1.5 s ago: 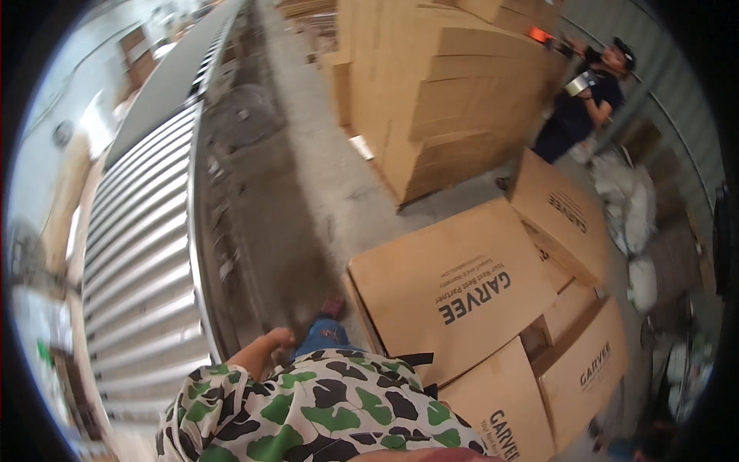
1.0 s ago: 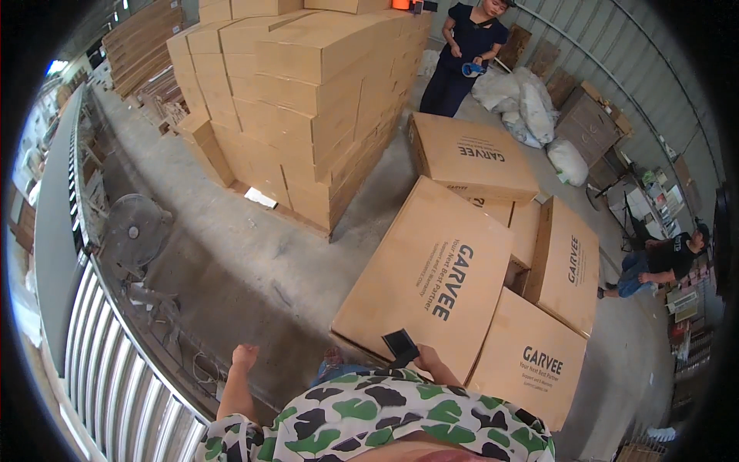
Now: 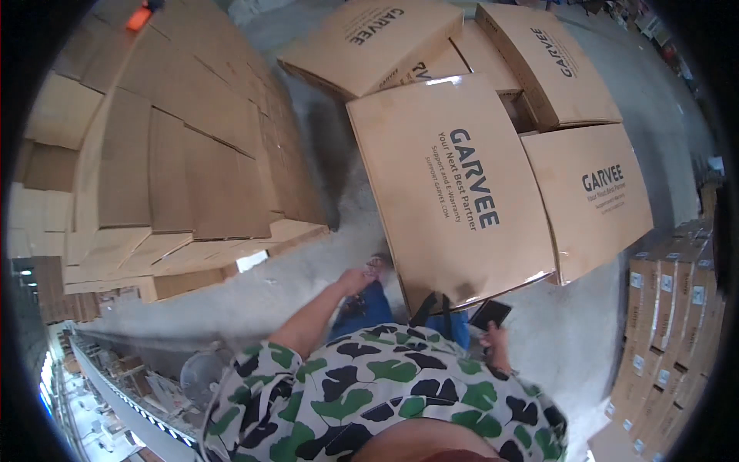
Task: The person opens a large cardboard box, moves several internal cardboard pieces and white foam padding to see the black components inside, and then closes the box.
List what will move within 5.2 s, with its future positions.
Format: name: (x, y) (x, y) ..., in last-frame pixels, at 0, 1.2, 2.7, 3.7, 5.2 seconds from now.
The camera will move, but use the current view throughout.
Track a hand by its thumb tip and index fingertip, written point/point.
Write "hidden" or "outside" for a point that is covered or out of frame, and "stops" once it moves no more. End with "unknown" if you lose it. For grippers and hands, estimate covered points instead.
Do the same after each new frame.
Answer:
large GARVEE cardboard box: (450, 191) (445, 200) (457, 164) (465, 194) (468, 190)
small black square panel: (490, 314) (403, 377) (426, 316) (398, 254) (399, 275)
left hand: (373, 280)/(366, 279) (402, 232)/(397, 236) (506, 145)/(508, 133) (514, 40)/(522, 37) (540, 56)/(548, 52)
right hand: (489, 321)/(486, 331) (400, 386)/(401, 394) (417, 323)/(413, 331) (390, 261)/(392, 265) (392, 271)/(388, 271)

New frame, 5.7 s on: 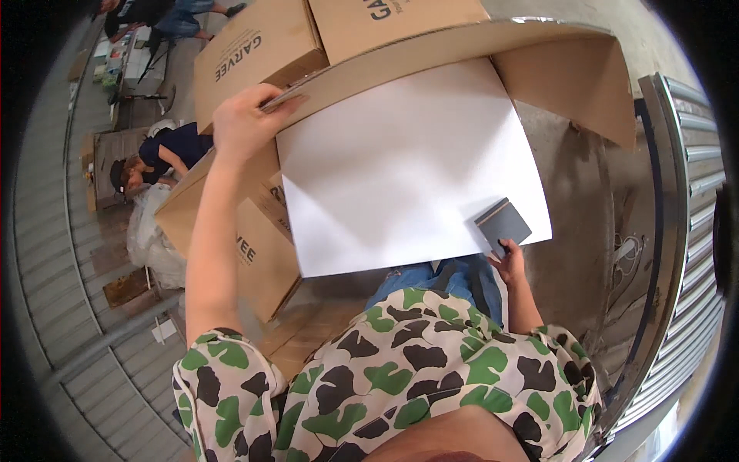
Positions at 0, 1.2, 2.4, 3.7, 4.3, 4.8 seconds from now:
large GARVEE cardboard box: (404, 150) (385, 180) (439, 157) (430, 147) (432, 143) (395, 156)
small black square panel: (503, 226) (486, 201) (472, 221) stops
white foam sheet: (410, 171) (383, 80) (328, 72) (303, 66) (340, 68) (372, 67)
long narrow cardboard package: hidden (494, 141) (494, 141) (501, 141) (503, 142) (508, 158)
left hand: (297, 99)/(281, 97) (307, 135)/(290, 115) (236, 151)/(222, 127) (212, 176)/(198, 151) (226, 162)/(216, 138) (240, 150)/(227, 123)
right hand: (504, 241)/(500, 240) (492, 212)/(487, 213) (505, 236)/(525, 226) (505, 234)/(532, 222) (507, 237)/(535, 225) (523, 261)/(557, 226)

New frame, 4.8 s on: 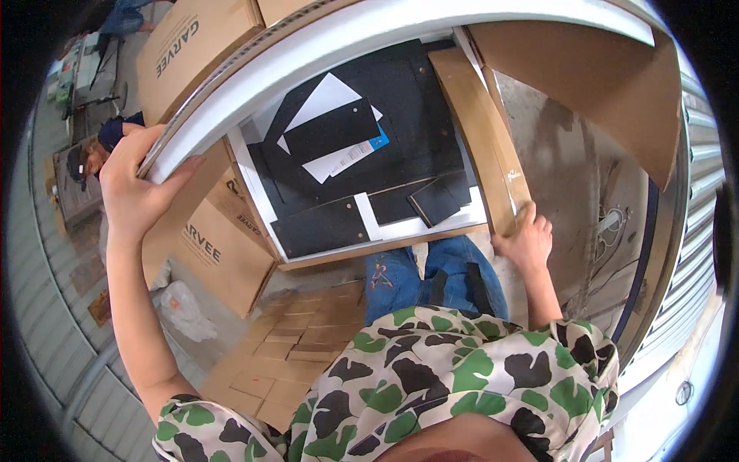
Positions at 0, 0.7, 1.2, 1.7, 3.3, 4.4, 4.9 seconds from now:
large GARVEE cardboard box: (364, 144) (371, 130) (354, 135) (404, 133) (409, 137) (415, 133) (410, 128)
small black square panel: (439, 200) (439, 200) (439, 200) (439, 200) (493, 169) (478, 168) (477, 170)
white foam sheet: (329, 44) (327, 33) (319, 40) (296, 36) (277, 33) (261, 25) (252, 29)
long narrow cardboard package: (487, 139) (481, 155) (481, 165) (373, 163) (364, 154) stops
left hand: (187, 158)/(169, 130) (176, 153)/(158, 128) (177, 157)/(161, 128) (170, 158)/(152, 129) (154, 157)/(136, 140) (152, 165)/(137, 147) (147, 165)/(131, 145)
right hand: (500, 238)/(534, 201) (475, 193)/(501, 158) (485, 210)/(505, 171) (362, 180)/(339, 161) (500, 176)/(506, 174) (479, 173)/(494, 165) (478, 169)/(481, 167)

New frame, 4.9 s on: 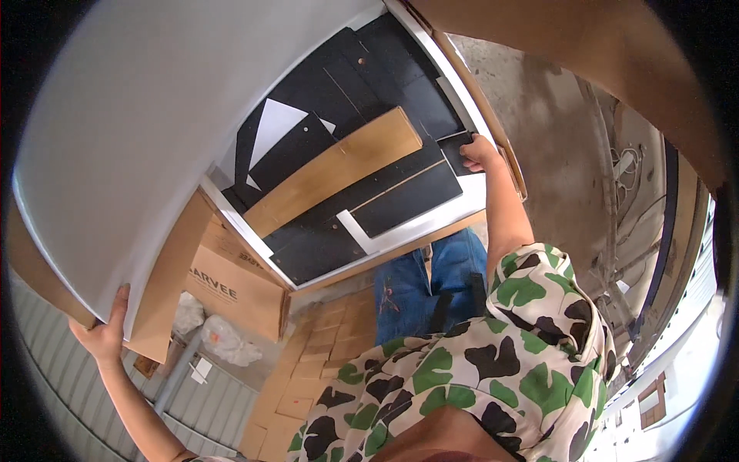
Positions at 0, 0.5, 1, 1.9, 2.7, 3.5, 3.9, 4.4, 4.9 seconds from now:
large GARVEE cardboard box: (352, 144) (350, 137) (345, 140) (321, 155) (233, 226) (266, 215) (268, 231) (284, 224) (229, 262)
white foam sheet: (144, 121) (139, 119) (136, 126) (159, 113) (220, 77) (194, 124) (175, 171) (154, 192) (235, 103)
long narrow cardboard package: (335, 169) (335, 169) (335, 169) (335, 169) (420, 186) (445, 95) (444, 101) (445, 102) (431, 99)
left hand: (116, 291)/(97, 280) (116, 295)/(97, 283) (112, 291)/(95, 281) (114, 279)/(98, 273) (122, 278)/(98, 264) (134, 281)/(111, 270) (136, 286)/(114, 270) (139, 286)/(116, 268) (158, 295)/(123, 270)
right hand: (462, 150)/(465, 146) (462, 145)/(460, 128) (467, 142)/(469, 141) (344, 183)/(316, 160) (446, 232)/(449, 183) (449, 119)/(455, 85) (473, 195)/(497, 148) (475, 191)/(486, 153) (432, 183)/(435, 157)

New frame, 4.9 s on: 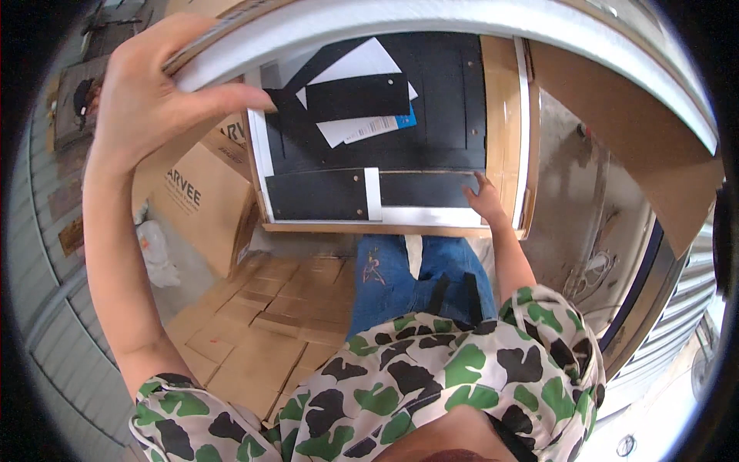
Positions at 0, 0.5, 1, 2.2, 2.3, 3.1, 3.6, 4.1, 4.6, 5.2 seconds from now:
large GARVEE cardboard box: (390, 115) (369, 124) (387, 122) (403, 113) (412, 113) (388, 159) (398, 116) (392, 104) (395, 103) (385, 112)
white foam sheet: (398, 17) (409, 115) (387, 153) (236, 308) (236, 308) (236, 308) (236, 308) (236, 308) (236, 308) (241, 304)
left hand: (247, 92)/(226, 36) (268, 126)/(253, 38) (210, 57)/(220, 35) (185, 83)/(177, 57) (206, 91)/(194, 62) (395, 237)/(390, 222) (399, 235)/(398, 214) (362, 220)/(352, 209) (371, 214)/(368, 204) (360, 202)/(354, 196)
right hand: (465, 188)/(477, 169) (598, 148)/(538, 104) (463, 242)/(457, 242) (456, 247)/(464, 244) (462, 250)/(467, 250) (470, 241)/(476, 233) (473, 217)/(479, 204) (493, 212)/(495, 200) (497, 213)/(501, 205) (464, 211)/(465, 189)

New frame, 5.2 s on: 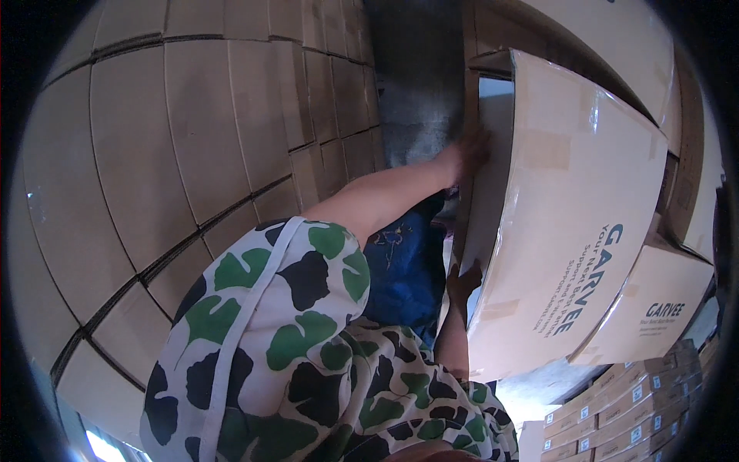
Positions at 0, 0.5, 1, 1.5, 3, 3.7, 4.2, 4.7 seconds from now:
large GARVEE cardboard box: (560, 225) (560, 248) (546, 252) (545, 243) (558, 210) (543, 245) (531, 276) (531, 273)
white foam sheet: (490, 185) (489, 210) (475, 235) hidden hidden hidden hidden hidden
left hand: (481, 162)/(486, 152) (451, 258)/(452, 256) (437, 299)/(441, 294) (459, 242)/(464, 239) (481, 61)/(489, 49) (467, 35)/(455, 27) (489, 165)/(467, 145) (503, 185)/(475, 161)
right hand: (457, 260)/(475, 260) (454, 303)/(464, 305) (451, 311)/(449, 308) (448, 292)/(458, 286) (478, 242)/(523, 211) (487, 260)/(519, 258) (469, 353)/(464, 331) (452, 334)/(442, 318)

